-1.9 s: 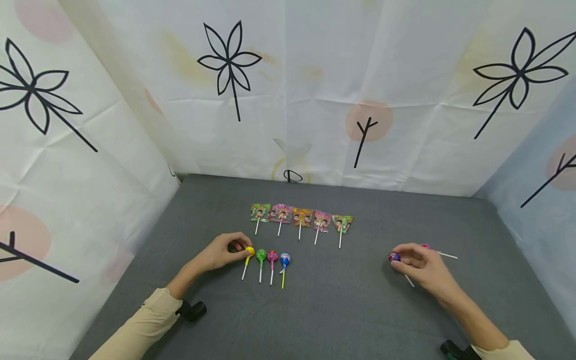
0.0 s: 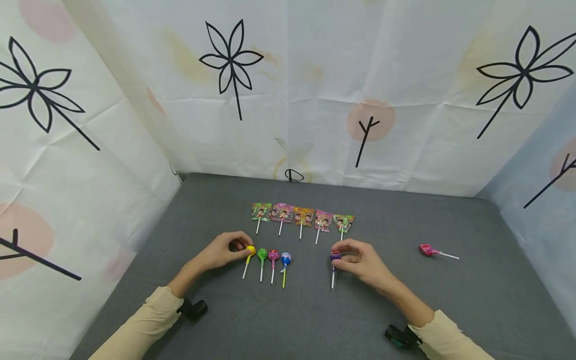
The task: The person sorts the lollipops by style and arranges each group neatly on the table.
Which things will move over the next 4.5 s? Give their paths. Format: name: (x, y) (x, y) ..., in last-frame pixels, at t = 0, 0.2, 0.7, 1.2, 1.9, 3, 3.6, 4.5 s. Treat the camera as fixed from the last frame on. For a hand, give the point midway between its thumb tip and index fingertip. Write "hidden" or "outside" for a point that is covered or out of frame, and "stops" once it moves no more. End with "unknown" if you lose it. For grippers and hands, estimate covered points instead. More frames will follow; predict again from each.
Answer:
purple wrapped round lollipop: (335, 257) (327, 257) (309, 260) (298, 261) stops
right hand: (332, 258) (324, 258) (307, 261) (297, 260) (295, 263) (321, 251) (354, 260) (424, 240)

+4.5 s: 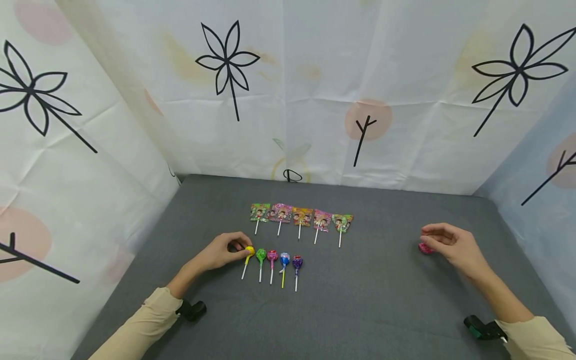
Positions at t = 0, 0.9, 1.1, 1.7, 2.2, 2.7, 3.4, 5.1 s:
pink wrapped round lollipop: (425, 249) (429, 249) (431, 249) (430, 247) (423, 242) (412, 242) (390, 249) (322, 261)
right hand: (422, 239) (426, 246) (426, 250) (427, 248) (420, 241) (408, 244) (387, 251) (318, 263)

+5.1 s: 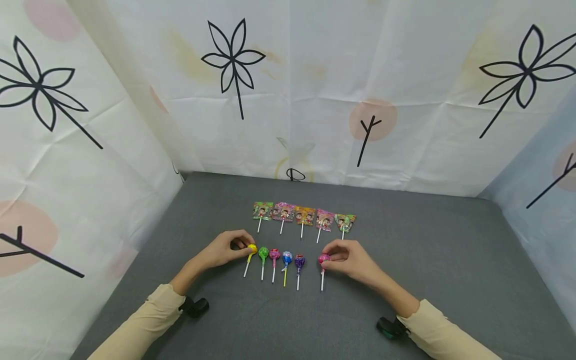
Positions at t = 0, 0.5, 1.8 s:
pink wrapped round lollipop: (324, 260) (313, 261) (312, 264)

